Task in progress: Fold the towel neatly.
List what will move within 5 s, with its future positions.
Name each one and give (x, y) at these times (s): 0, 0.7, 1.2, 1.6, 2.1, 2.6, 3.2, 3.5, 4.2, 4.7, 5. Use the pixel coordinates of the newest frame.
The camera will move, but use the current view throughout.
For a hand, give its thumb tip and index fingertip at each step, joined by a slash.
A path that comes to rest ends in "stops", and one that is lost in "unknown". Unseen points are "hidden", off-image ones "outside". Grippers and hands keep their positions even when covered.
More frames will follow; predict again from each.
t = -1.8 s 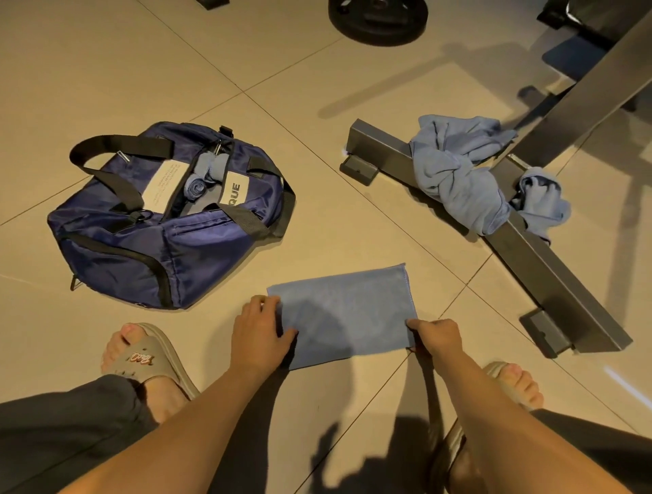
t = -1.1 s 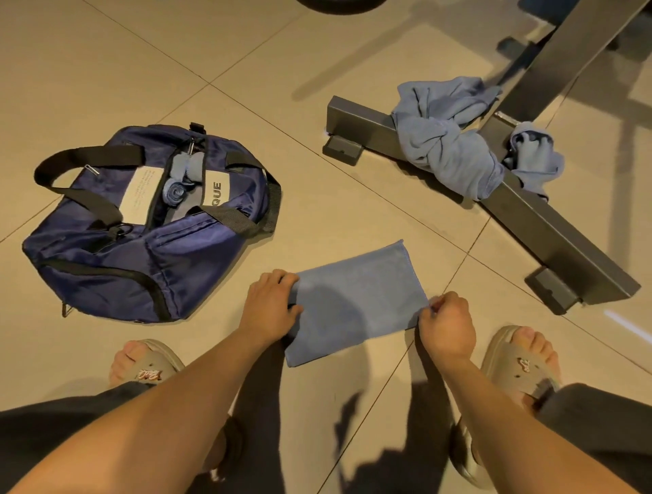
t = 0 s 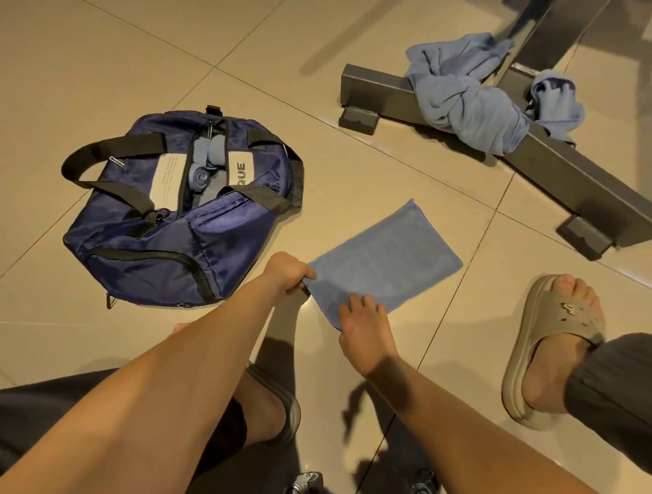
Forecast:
light blue towel: (383, 264) (385, 277) (384, 278) (384, 283) (388, 280) (388, 279) (392, 275) (392, 274) (397, 268) (402, 261) (407, 258)
left hand: (312, 279)/(304, 279) (311, 314)/(317, 307) (325, 297)/(312, 305) (326, 296)/(306, 306) (340, 324)/(337, 322) (335, 316)/(338, 321) (347, 293)/(347, 298) (350, 285)/(337, 287) (353, 290)/(354, 294) (359, 290)/(369, 286) (379, 270)/(377, 274)
right hand: (355, 337)/(351, 325) (381, 337)/(368, 332) (365, 343)/(366, 339) (377, 334)/(381, 350) (388, 336)/(384, 341) (384, 357)/(375, 349) (387, 326)/(382, 323) (394, 316)/(395, 321) (376, 323)/(382, 319) (398, 321)/(396, 316) (402, 319)/(399, 309)

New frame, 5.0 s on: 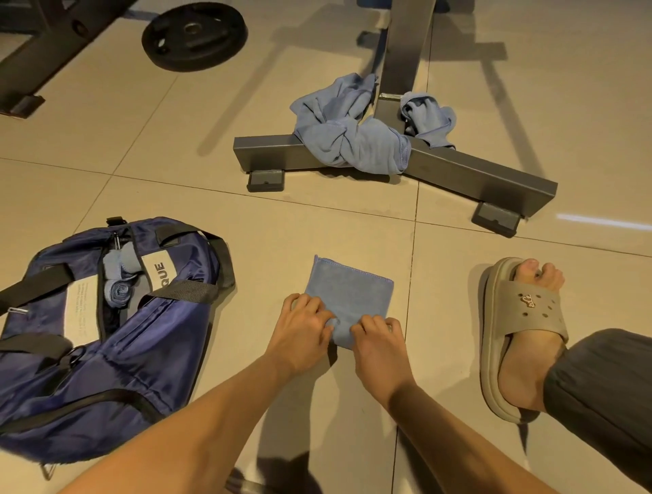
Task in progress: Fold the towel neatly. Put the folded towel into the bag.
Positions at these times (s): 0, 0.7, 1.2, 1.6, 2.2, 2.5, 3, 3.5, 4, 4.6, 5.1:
light blue towel: (349, 298) (350, 288) (352, 284) (354, 281) (350, 284) (342, 290) (247, 268) (110, 255) (88, 291) (111, 285) (165, 277)
left hand: (327, 322)/(328, 325) (330, 305)/(328, 300) (335, 285)/(335, 280) (340, 274)/(343, 268) (339, 286)/(327, 275) (329, 294)/(317, 283) (214, 246)/(225, 245) (76, 245)/(90, 240) (53, 285)/(61, 281) (73, 279)/(82, 275) (133, 266)/(137, 261)
right hand: (367, 360)/(360, 353) (370, 313)/(365, 316) (372, 300)/(366, 295) (378, 300)/(371, 287) (368, 287)/(376, 267) (361, 302)/(357, 285) (224, 263)/(252, 265) (104, 241)/(119, 245) (156, 270)/(147, 279) (143, 262)/(140, 269) (181, 243)/(175, 257)

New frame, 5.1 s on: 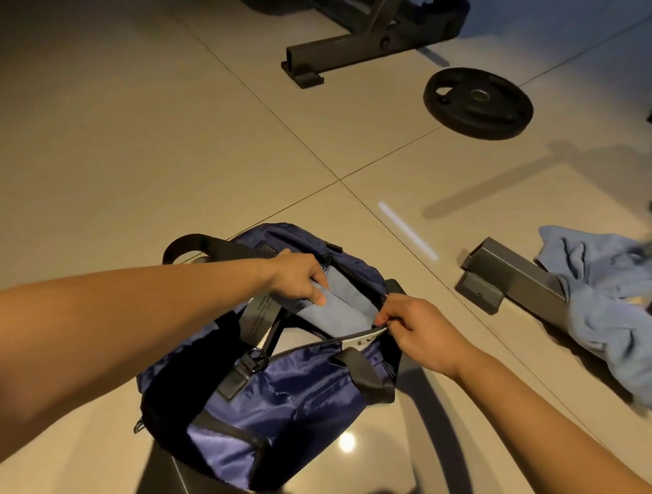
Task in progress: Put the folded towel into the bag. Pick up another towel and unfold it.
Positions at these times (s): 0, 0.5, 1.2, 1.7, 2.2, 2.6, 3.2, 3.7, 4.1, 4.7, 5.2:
light blue towel: (332, 315) (340, 319) (334, 321) (329, 314) (317, 306) (332, 289) (310, 286) stops
light blue towel: (614, 331) (614, 331) (614, 331) (614, 331) (614, 331) (614, 331) (614, 331) (642, 341) outside outside outside
navy blue duffel bag: (270, 362) (271, 359) (272, 359) (270, 356) (269, 360) (271, 361) (275, 358) (287, 355) (299, 371) outside outside
left hand: (327, 297)/(327, 287) (341, 312)/(337, 295) (325, 319)/(333, 292) (326, 298)/(321, 287) (319, 301)/(312, 287) (324, 287)/(322, 286) (364, 348)/(366, 299) (365, 344)/(369, 295) (419, 328)/(404, 299) outside unknown
right hand: (395, 322)/(377, 328) (389, 324)/(381, 335) (370, 331)/(363, 341) (359, 321)/(353, 329) (343, 346)/(340, 337) (361, 336)/(344, 308) (542, 318)/(550, 312) (599, 319)/(600, 320) outside unknown

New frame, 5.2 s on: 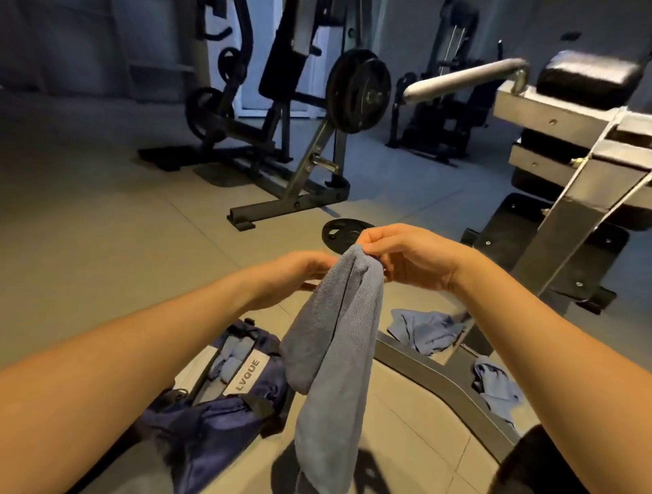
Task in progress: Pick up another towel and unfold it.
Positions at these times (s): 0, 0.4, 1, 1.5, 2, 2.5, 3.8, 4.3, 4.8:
light blue towel: (336, 356) (341, 348) (318, 354) (360, 348) (350, 353) (347, 338) (324, 332) (330, 348) (323, 333)
left hand: (343, 264)/(354, 276) (331, 285)/(329, 291) (325, 283)/(325, 281) (332, 290)/(332, 277) (345, 290)/(350, 279) (301, 285)/(292, 289) (302, 233)/(311, 241) (222, 222)/(220, 223) (224, 245)/(222, 246)
right hand: (360, 251)/(363, 261) (352, 282)/(355, 293) (331, 281)/(330, 291) (346, 265)/(345, 274) (354, 268)/(348, 273) (374, 259)/(372, 263) (350, 306)/(339, 309) (375, 335)/(377, 342) (394, 317)/(402, 328)

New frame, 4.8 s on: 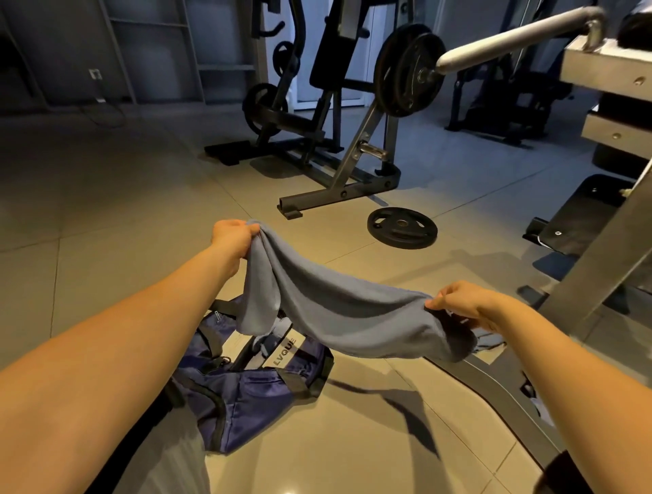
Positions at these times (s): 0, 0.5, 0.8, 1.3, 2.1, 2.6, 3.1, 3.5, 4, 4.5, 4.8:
light blue towel: (346, 314) (366, 349) (342, 343) (350, 305) (331, 336) (359, 333) (342, 327) (384, 297) (421, 281) (430, 272) (442, 287)
left hand: (258, 228)/(256, 228) (337, 259)/(335, 256) (350, 255)/(355, 249) (371, 257)/(357, 234) (354, 252)/(358, 245) (351, 252)/(359, 239) (358, 259)/(356, 254) (355, 271)/(355, 262) (366, 291)/(374, 288) (400, 274)/(396, 267) (385, 277)/(384, 281)
right hand: (422, 304)/(431, 316) (374, 262)/(368, 262) (374, 269)/(363, 254) (380, 257)/(369, 230) (363, 261)/(360, 260) (354, 252)/(359, 252) (373, 240)/(373, 249) (408, 202)/(405, 212) (454, 170)/(447, 177) (462, 158)/(453, 168) (505, 169)/(512, 184)

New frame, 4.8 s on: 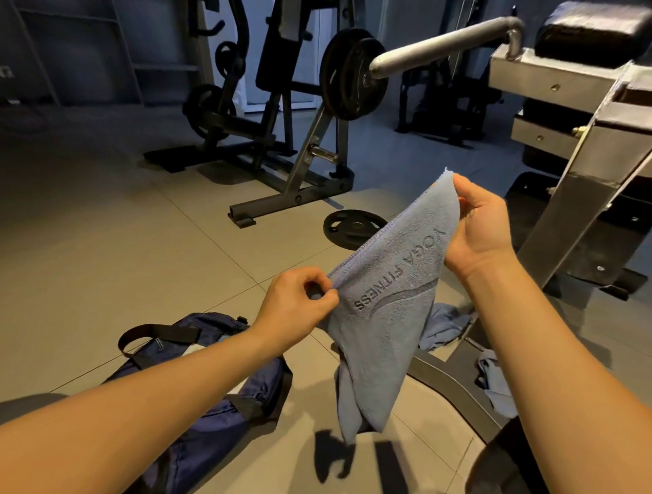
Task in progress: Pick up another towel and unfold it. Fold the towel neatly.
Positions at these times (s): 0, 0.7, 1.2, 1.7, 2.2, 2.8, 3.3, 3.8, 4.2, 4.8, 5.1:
light blue towel: (389, 300) (350, 292) (323, 314) (316, 321) (332, 345) (330, 472) outside outside outside outside outside
left hand: (332, 292)/(331, 297) (279, 257)/(270, 260) (247, 251)/(249, 255) (231, 254)/(237, 259) (270, 293)/(276, 297) outside outside (386, 457)/(364, 461) (350, 462)/(341, 464) (342, 448)/(337, 470) (344, 446)/(338, 465)
right hand: (441, 176)/(448, 191) (456, 224)/(447, 221) (421, 260)/(414, 258) (411, 272)/(404, 276) (433, 299)/(426, 306) outside outside outside (383, 489)/(380, 487) (366, 455)/(361, 451) (361, 445)/(355, 445)

